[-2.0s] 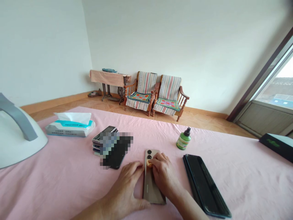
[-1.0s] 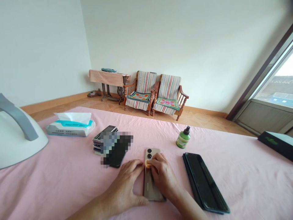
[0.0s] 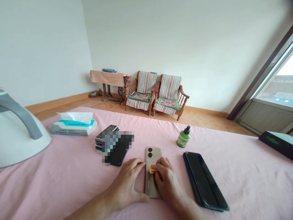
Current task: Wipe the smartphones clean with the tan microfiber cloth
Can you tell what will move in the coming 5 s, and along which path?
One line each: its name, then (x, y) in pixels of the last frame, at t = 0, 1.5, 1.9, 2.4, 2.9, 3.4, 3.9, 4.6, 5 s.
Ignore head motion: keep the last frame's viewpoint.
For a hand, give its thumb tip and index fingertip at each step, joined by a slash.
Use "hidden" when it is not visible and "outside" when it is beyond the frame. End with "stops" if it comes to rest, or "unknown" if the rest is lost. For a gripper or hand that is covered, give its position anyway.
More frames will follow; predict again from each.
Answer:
tan microfiber cloth: (152, 169) (159, 156) (156, 149) (156, 170) (158, 197) (151, 184) (150, 181) (146, 169) (147, 171)
right hand: (158, 172)/(150, 175) (163, 157)/(157, 159) (159, 149)/(155, 154) (161, 170)/(153, 174) (163, 198)/(155, 200) (159, 186)/(150, 189) (156, 180)/(150, 186) (153, 172)/(145, 176) (155, 176)/(146, 178)

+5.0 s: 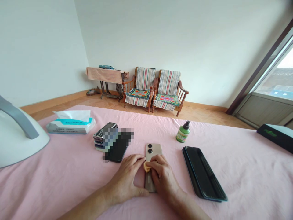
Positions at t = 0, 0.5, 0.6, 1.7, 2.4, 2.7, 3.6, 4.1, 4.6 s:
tan microfiber cloth: (146, 166) (149, 183) (148, 182) (154, 158) (146, 181) (158, 192) (163, 190) (162, 178) (161, 159)
right hand: (154, 171)/(145, 174) (156, 182)/(149, 187) (156, 181)/(148, 186) (159, 159)/(150, 158) (152, 180)/(145, 186) (161, 191)/(153, 194) (166, 186)/(159, 194) (170, 180)/(159, 181) (167, 162)/(159, 164)

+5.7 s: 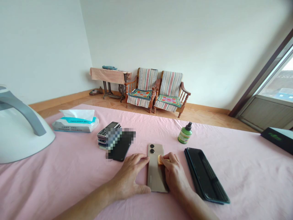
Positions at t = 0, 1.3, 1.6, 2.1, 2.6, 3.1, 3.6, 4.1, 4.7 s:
tan microfiber cloth: (160, 160) (157, 155) (151, 167) (151, 163) (149, 157) (150, 159) (147, 167) (157, 190) (168, 176)
right hand: (167, 163)/(157, 161) (162, 159)/(154, 155) (158, 172)/(148, 172) (158, 165)/(150, 168) (158, 164)/(149, 161) (156, 163)/(148, 162) (155, 171)/(146, 173) (166, 191)/(158, 193) (164, 170)/(162, 176)

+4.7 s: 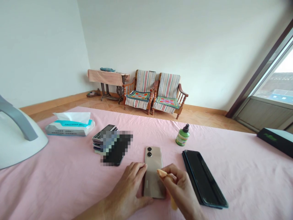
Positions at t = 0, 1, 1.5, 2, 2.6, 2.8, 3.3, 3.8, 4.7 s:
tan microfiber cloth: (166, 181) (166, 183) (186, 181) (208, 179) (231, 182) (232, 183) (223, 180) (217, 173) (220, 178)
gold-backed smartphone: (154, 172) (145, 159) (145, 166) (150, 170) (208, 177) (215, 183) (213, 183) (210, 177) (208, 175)
left hand: (149, 203)/(150, 169) (142, 169)/(145, 160) (142, 163)/(139, 170) (148, 171)/(141, 176) (207, 181)/(196, 184) (217, 184)/(203, 186) (205, 200)/(197, 175) (203, 186)/(187, 161) (197, 162)/(183, 153)
right hand: (161, 175)/(159, 181) (159, 168)/(161, 177) unknown

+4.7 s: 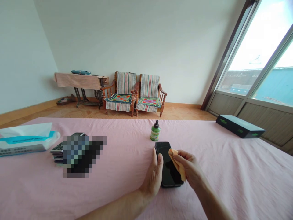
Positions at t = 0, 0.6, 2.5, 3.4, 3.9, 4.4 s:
tan microfiber cloth: (178, 163) (176, 166) (145, 167) (144, 169) (145, 169) (137, 174)
black smartphone with smudged screen: (85, 158) (85, 158) hidden (97, 173) (126, 178) (131, 176)
right hand: (172, 154)/(171, 157) (171, 156)/(170, 159) (150, 169)/(143, 173) (151, 170)/(143, 173) (152, 170)/(144, 173) (145, 175)/(136, 179)

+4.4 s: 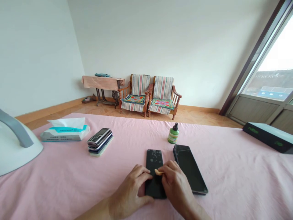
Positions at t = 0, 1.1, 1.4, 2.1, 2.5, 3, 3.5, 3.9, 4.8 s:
tan microfiber cloth: (158, 172) (161, 161) (161, 163) (156, 152) (156, 152) (150, 160) (149, 158) (148, 155) (152, 153)
left hand: (151, 202)/(156, 180) (149, 206)/(152, 190) (148, 203)/(153, 189) (149, 203)/(155, 185) (148, 203)/(155, 187) stops
right hand: (167, 175)/(158, 177) (167, 163)/(162, 168) (168, 166)/(161, 169) (160, 155)/(155, 160) (159, 156)/(153, 159) (157, 160)/(150, 163) (155, 159)/(147, 161) (153, 157)/(146, 158) (157, 156)/(150, 155)

